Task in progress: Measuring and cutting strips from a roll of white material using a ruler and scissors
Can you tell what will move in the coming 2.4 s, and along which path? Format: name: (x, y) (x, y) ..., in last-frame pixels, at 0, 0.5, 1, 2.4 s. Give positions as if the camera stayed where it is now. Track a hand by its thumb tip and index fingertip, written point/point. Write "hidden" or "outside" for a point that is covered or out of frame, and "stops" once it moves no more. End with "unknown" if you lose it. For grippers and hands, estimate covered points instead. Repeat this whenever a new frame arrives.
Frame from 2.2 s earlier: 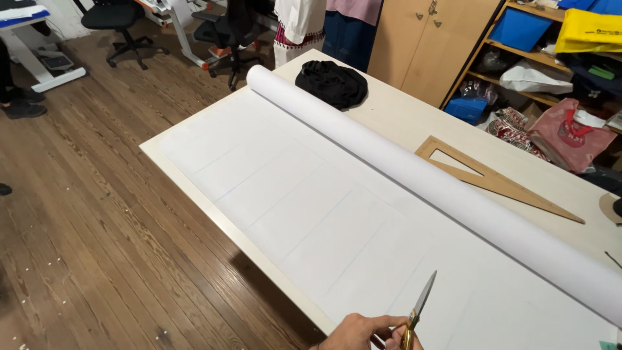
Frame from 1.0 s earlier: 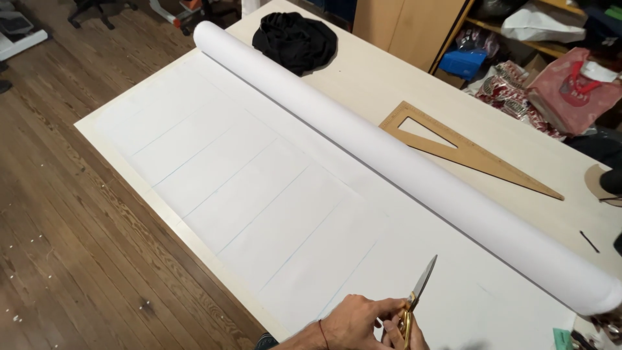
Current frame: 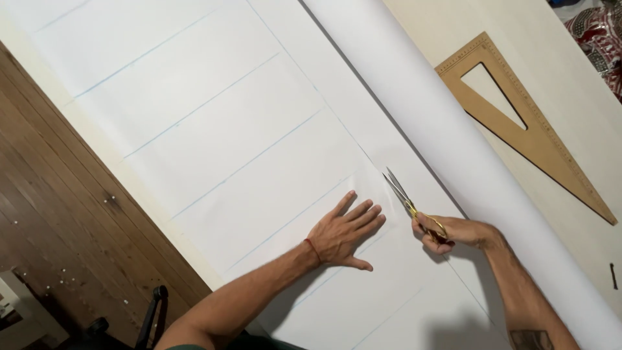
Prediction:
gold-handled scissors: (411, 209) (389, 177) (380, 164) (368, 146)
right hand: (416, 212)/(421, 237) (390, 191)/(409, 202) (381, 182)/(398, 191) (371, 160)/(385, 172)

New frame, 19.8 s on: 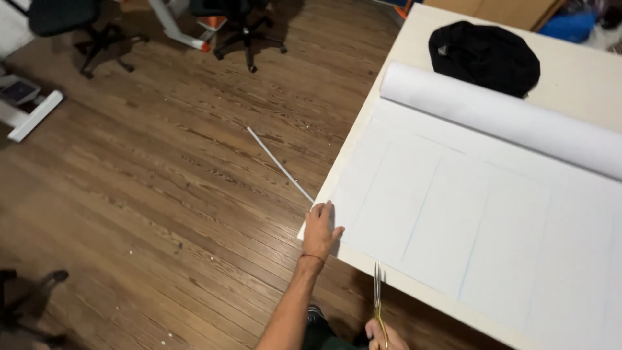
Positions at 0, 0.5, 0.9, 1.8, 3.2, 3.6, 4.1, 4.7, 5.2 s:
gold-handled scissors: (377, 311) (332, 289) (333, 285) (331, 280) (343, 250) (347, 236) (352, 228) (357, 215) (364, 198)
white sheet with blue lines: (505, 238) (470, 233) (462, 228) (453, 227) (460, 225) (461, 225) (460, 223) (466, 229) (464, 228)
left hand: (344, 229)/(329, 200) (340, 241)/(330, 240) (341, 248)/(332, 246) (339, 247)/(332, 246) (335, 250)/(330, 247) (333, 252)/(328, 251) stops
right hand: (373, 321)/(371, 339) (323, 298)/(317, 318) (323, 294)/(321, 315) (319, 290)/(315, 305) (339, 253)/(323, 266) (341, 235)/(329, 250) (346, 230)/(332, 248) (350, 215)/(342, 230) (355, 199)/(354, 216)

